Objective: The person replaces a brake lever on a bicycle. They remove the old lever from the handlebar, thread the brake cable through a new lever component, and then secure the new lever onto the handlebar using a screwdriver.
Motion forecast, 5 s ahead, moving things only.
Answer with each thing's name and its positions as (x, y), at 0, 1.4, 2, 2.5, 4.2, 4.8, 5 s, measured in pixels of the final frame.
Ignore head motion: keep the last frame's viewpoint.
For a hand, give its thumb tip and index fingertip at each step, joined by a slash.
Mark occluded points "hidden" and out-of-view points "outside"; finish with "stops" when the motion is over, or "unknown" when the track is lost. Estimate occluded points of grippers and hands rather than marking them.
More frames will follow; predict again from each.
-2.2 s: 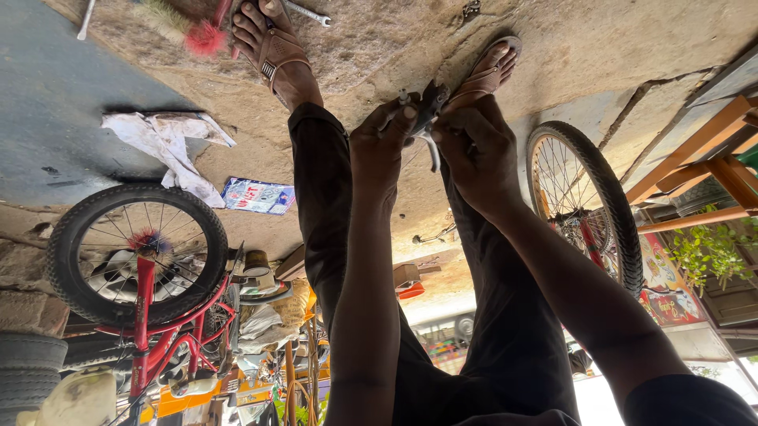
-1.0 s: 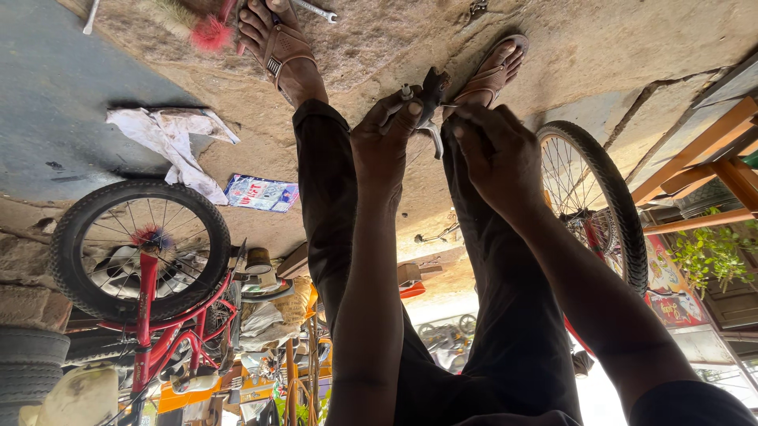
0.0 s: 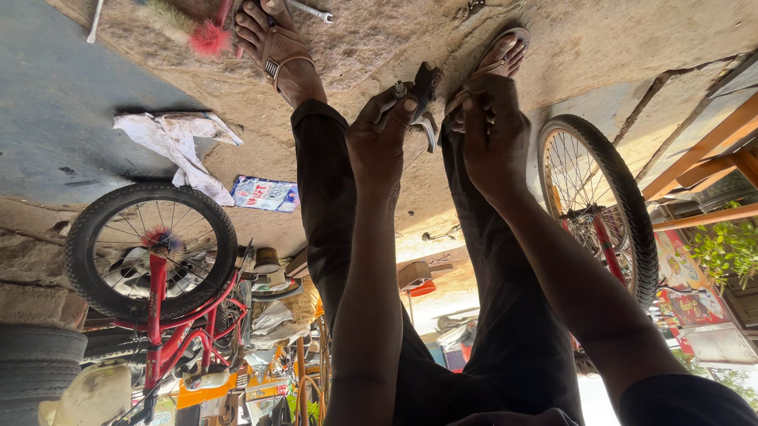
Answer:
silver brake lever: (429, 131) hidden (451, 109) (477, 117) (373, 7) stops
black brake lever housing: (423, 88) (447, 74) (429, 82) (429, 89) hidden hidden hidden
left hand: (410, 103)/(406, 89) (432, 98)/(424, 87) (420, 98)/(407, 96) (425, 106)/(417, 88) (369, 106)/(370, 90) (540, 300)/(561, 320) (576, 422)/outside
right hand: (464, 101)/(463, 97) (456, 86)/(466, 92) (474, 88)/(480, 86) (499, 99)/(504, 98) outside (569, 396)/(576, 382) outside

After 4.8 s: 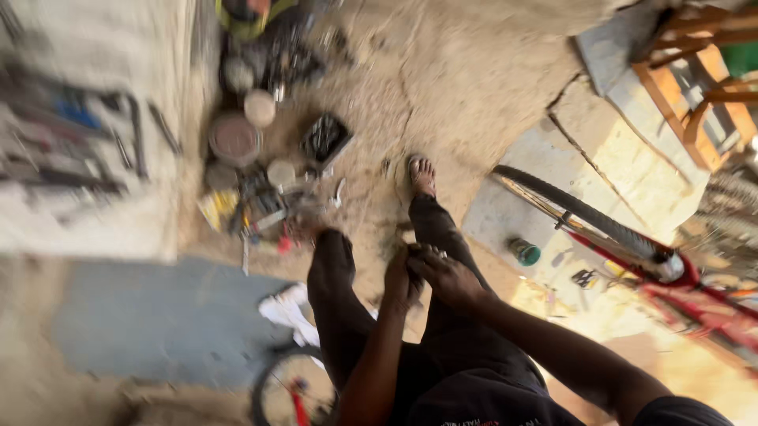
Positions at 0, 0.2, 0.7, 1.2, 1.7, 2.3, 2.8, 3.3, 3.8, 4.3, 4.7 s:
red bicycle with black handlebar and bell: (669, 278) (669, 278) (669, 278) (669, 278) (669, 278) (621, 258) (625, 255) (617, 254) (607, 251) stops
left hand: (401, 249)/(415, 251) (433, 286)/(441, 303) (470, 259)/(461, 288) (590, 228)/(569, 249) (712, 176)/(697, 184) outside/(757, 411) outside (747, 408)/(736, 410) (756, 414)/(747, 417) (748, 412)/(741, 414) (750, 412)/(742, 413)
right hand: (426, 277)/(409, 264) (475, 332)/(477, 320) (641, 372)/(633, 363) outside outside outside outside outside outside outside outside

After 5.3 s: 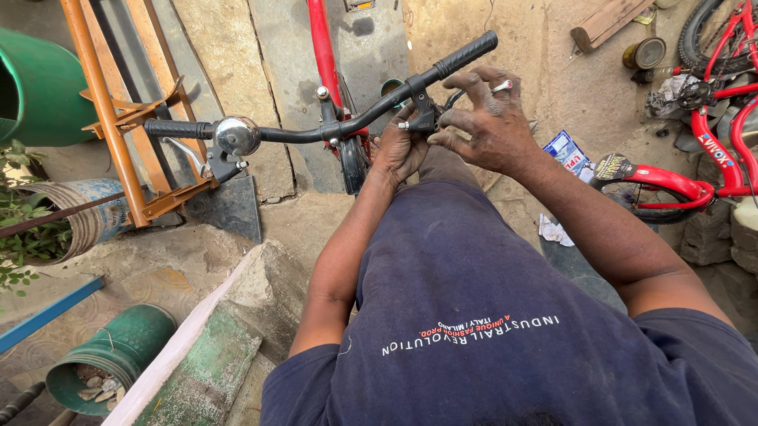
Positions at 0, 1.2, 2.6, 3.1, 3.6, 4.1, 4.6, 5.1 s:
black brake lever: (452, 98) hidden (474, 85) (475, 88) (455, 101) (468, 107) (476, 131) (488, 153)
red bicycle with black handlebar and bell: (335, 122) (333, 112) (332, 111) (332, 115) (331, 113) (328, 113) (323, 114) (307, 104)
left hand: (422, 111)/(425, 99) (419, 110)/(424, 100) (422, 113)/(426, 100) (423, 115)/(428, 99) (420, 109)/(429, 99) (421, 111)/(431, 100) (419, 113)/(429, 103) (418, 123)/(427, 114)
right hand: (437, 146)/(449, 125) (438, 121)/(444, 103) (427, 111)/(442, 97) (440, 111)/(445, 100) (469, 91)/(463, 107) (488, 91)/(484, 105) (497, 115)/(493, 129) (519, 144)/(508, 155)

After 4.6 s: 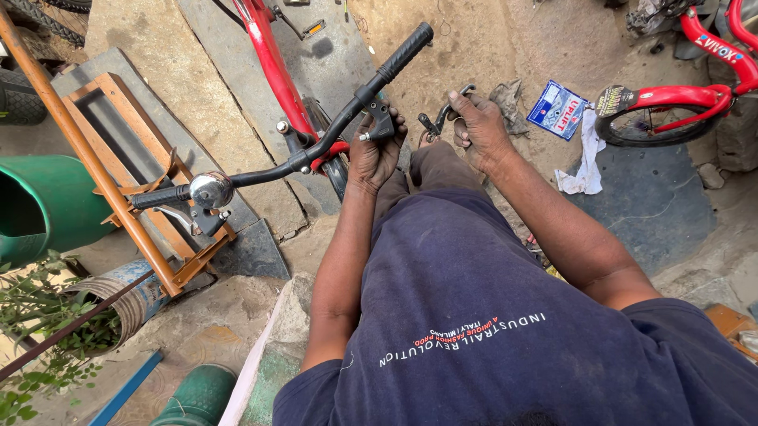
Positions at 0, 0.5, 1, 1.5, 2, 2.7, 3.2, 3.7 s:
black brake lever: (443, 114) (468, 130) (537, 231) (538, 328) (521, 336) (471, 303) hidden hidden
red bicycle with black handlebar and bell: (307, 142) (289, 138) (234, 102) stops
left hand: (380, 115)/(386, 102) (382, 124)/(388, 114) (515, 224)/(515, 223) (527, 319)/(520, 318) (513, 323)/(503, 324) (453, 293)/(454, 293) (462, 274)/(461, 278) (466, 246)/(462, 251)
right hand: (453, 93)/(455, 108) (484, 114)/(479, 127) (562, 231)/(553, 238) (558, 331)/(547, 336) (538, 340)/(529, 342) (474, 304)/(473, 307) unknown

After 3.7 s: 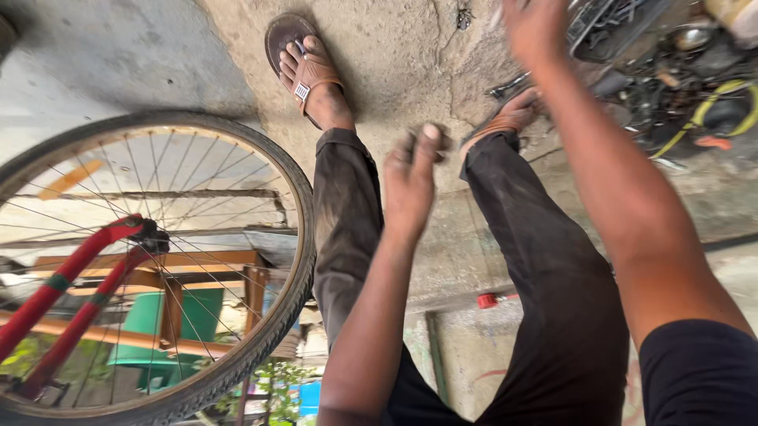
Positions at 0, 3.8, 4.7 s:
silver brake lever: hidden (201, 227) (179, 357)
left hand: (427, 130)/(438, 135) (203, 216)/(225, 204) (206, 306)/(223, 263)

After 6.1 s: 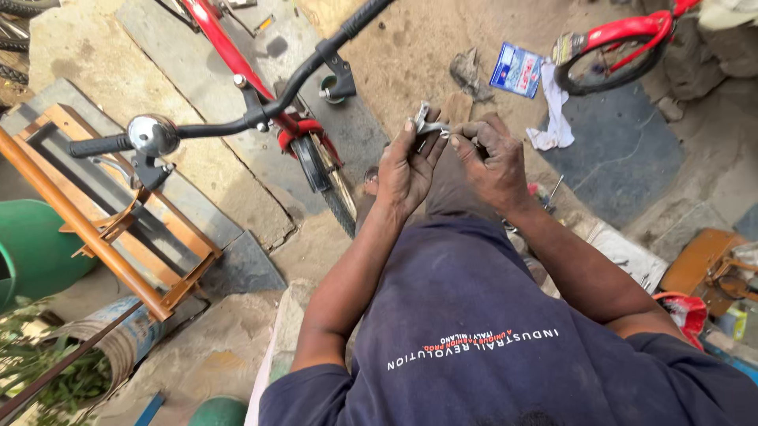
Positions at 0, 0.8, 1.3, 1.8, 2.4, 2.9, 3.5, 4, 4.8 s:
silver brake lever: (430, 125) (384, 104) (428, 151) (467, 128) (488, 42) (462, 40) (459, 37) (459, 59) (456, 69)
small silver cable holder: hidden hidden hidden hidden hidden (447, 18) (444, 16) (467, 31) (464, 67)
left hand: (406, 122)/(424, 108) (356, 99)/(367, 83) (411, 141)/(408, 123) (458, 118)/(454, 104) (475, 22)/(463, 19) (443, 31)/(435, 27) (438, 32)/(431, 24) (409, 55)/(442, 41) (416, 59)/(445, 60)
right hand: (454, 139)/(458, 133) (389, 83)/(392, 74) (439, 129)/(441, 120) (480, 109)/(482, 97) (479, 6)/outside (455, 10)/(452, 3) (456, 8)/(454, 1) (474, 21)/(475, 16) (478, 63)/(472, 57)

